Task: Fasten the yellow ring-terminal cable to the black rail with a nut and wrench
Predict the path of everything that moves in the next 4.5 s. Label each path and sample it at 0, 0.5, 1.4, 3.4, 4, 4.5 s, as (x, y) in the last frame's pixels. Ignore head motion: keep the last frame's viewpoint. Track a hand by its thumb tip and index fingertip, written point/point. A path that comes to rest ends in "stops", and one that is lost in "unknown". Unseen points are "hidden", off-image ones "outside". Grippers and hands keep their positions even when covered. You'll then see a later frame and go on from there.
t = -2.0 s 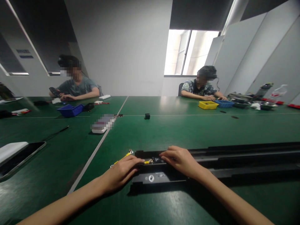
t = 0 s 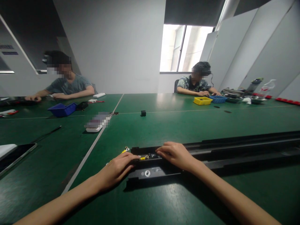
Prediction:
small silver wrench: (155, 155) (155, 155) (159, 151) (152, 141) (151, 143) (152, 146)
right hand: (159, 152)/(156, 152) (159, 152)/(156, 152) (161, 149)/(157, 143) (140, 140)/(138, 138) (141, 137)/(152, 148) (140, 144)/(147, 153)

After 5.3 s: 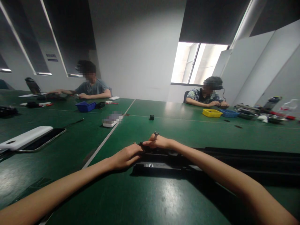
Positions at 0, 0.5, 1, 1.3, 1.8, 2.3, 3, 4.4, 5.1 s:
left hand: (140, 157)/(145, 156) (140, 157)/(145, 156) (139, 157)/(144, 156) (139, 157)/(145, 156) (138, 158)/(145, 156) (147, 158)/(150, 158) stops

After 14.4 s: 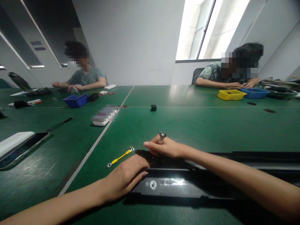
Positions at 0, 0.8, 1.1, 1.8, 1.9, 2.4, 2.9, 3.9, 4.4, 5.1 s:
right hand: (144, 144)/(157, 156) (144, 144)/(157, 154) (144, 144)/(158, 154) (144, 145)/(159, 154) (143, 145)/(158, 154) (144, 145)/(158, 154) (143, 146)/(158, 154) (143, 149)/(155, 158) (142, 155)/(154, 158) (142, 152)/(154, 158)

